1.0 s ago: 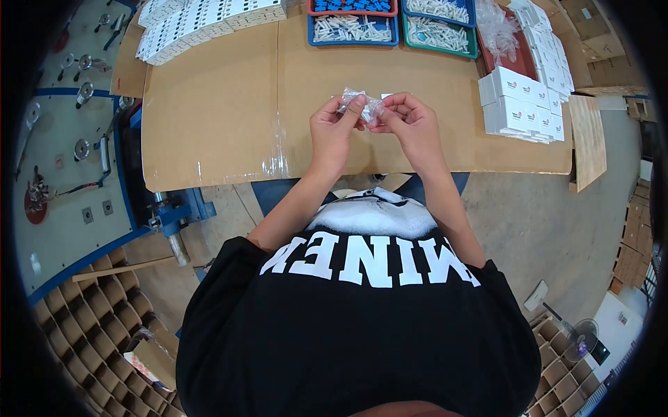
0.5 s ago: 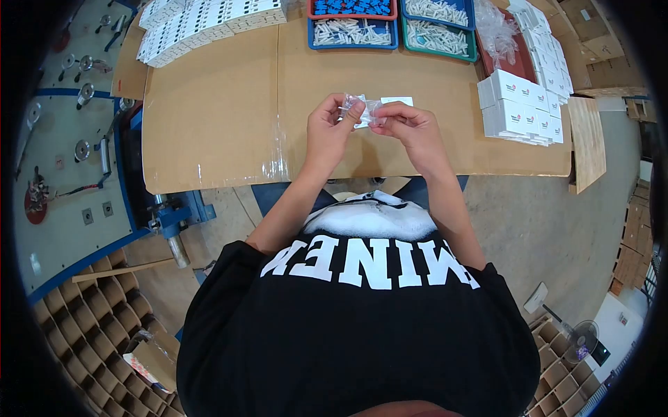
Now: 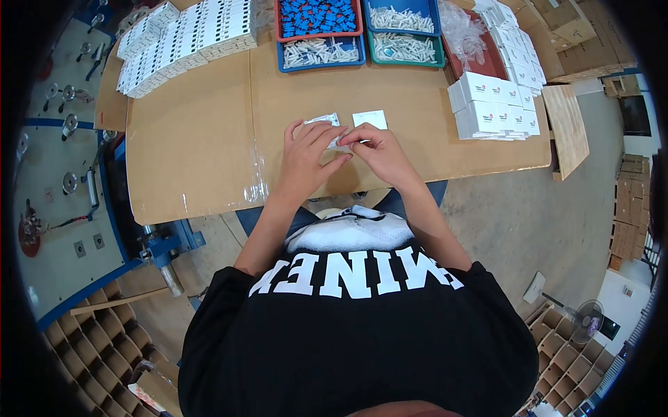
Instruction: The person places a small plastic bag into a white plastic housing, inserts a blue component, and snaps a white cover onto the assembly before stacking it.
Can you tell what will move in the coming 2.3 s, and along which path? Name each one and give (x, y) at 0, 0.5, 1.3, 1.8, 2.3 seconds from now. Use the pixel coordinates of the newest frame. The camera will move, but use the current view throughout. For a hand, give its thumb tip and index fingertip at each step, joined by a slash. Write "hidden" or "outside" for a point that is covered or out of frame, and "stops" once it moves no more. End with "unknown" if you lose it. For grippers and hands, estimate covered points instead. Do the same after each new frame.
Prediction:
small clear plastic bag: (340, 144) (337, 148) (312, 173) stops
small white plastic piece: hidden hidden hidden (353, 88) (309, 163)
left hand: (347, 155)/(343, 129) (343, 157)/(337, 139) (307, 161)/(325, 161) (300, 159)/(320, 155) (304, 159)/(321, 161)
right hand: (352, 145)/(340, 143) (350, 145)/(337, 143) (393, 55)/(397, 53) (360, 90)/(357, 86) (316, 159)/(316, 156)

